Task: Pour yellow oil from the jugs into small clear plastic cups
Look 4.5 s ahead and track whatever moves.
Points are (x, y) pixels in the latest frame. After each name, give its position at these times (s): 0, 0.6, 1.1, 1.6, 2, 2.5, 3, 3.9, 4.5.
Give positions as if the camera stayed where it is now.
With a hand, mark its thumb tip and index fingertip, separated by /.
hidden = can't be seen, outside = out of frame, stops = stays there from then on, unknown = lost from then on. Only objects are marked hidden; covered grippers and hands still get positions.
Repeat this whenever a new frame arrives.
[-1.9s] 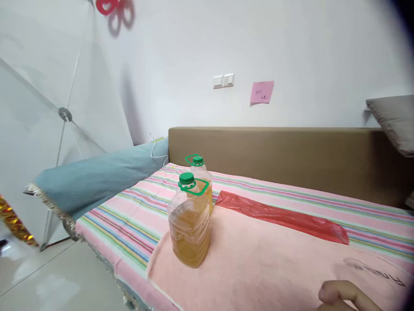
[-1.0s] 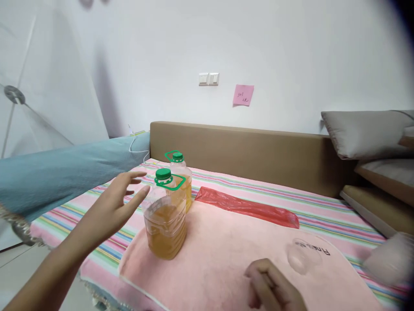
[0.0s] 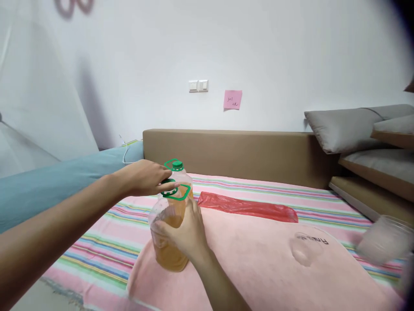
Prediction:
left hand: (179, 184)/(161, 187) (183, 184)/(163, 189) (183, 184)/(158, 188) (181, 184)/(163, 188) (182, 182)/(162, 188) (182, 183)/(162, 187) (183, 181)/(163, 188) (187, 179)/(162, 189) (181, 179)/(163, 186)
right hand: (158, 224)/(182, 195) (162, 223)/(183, 202) stops

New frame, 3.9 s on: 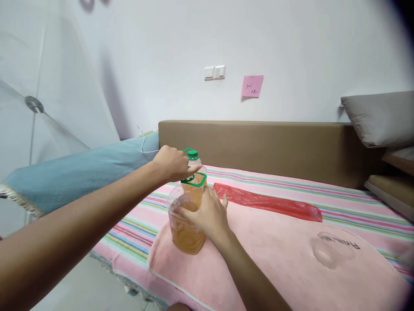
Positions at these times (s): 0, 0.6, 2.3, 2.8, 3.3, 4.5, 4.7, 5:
green jug cap: (187, 170) (187, 170) hidden (186, 168) (187, 169) (155, 212) stops

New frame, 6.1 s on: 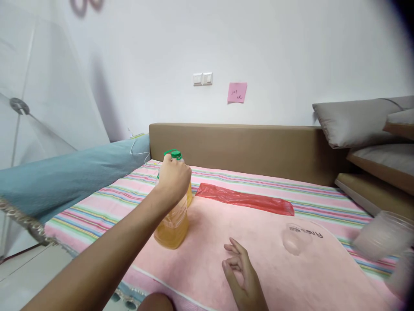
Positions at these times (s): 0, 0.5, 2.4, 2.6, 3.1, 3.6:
clear oil jug with green handle: (171, 214) (168, 211) (319, 244) (270, 221) (266, 230) (309, 254)
left hand: (182, 175)/(179, 178) (177, 161)/(168, 168) (360, 131)/(297, 136) (305, 140)/(258, 146) (290, 149)/(250, 154) (341, 161)/(288, 158)
right hand: (228, 259)/(229, 241) (233, 254)/(229, 247) (292, 245)/(308, 233) (286, 236)/(303, 230) (289, 236)/(298, 232) (310, 243)/(319, 239)

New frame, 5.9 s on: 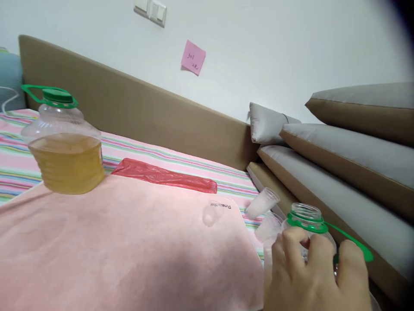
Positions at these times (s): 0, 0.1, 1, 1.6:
clear oil jug with green handle: (314, 281) (303, 275) (271, 264) (259, 261)
left hand: outside/(361, 243) outside/(337, 235) (287, 290)/(272, 224) (263, 260)/(255, 222)
right hand: (274, 270)/(291, 242) (263, 272)/(281, 238) (256, 263)/(259, 233) (233, 248)/(228, 227)

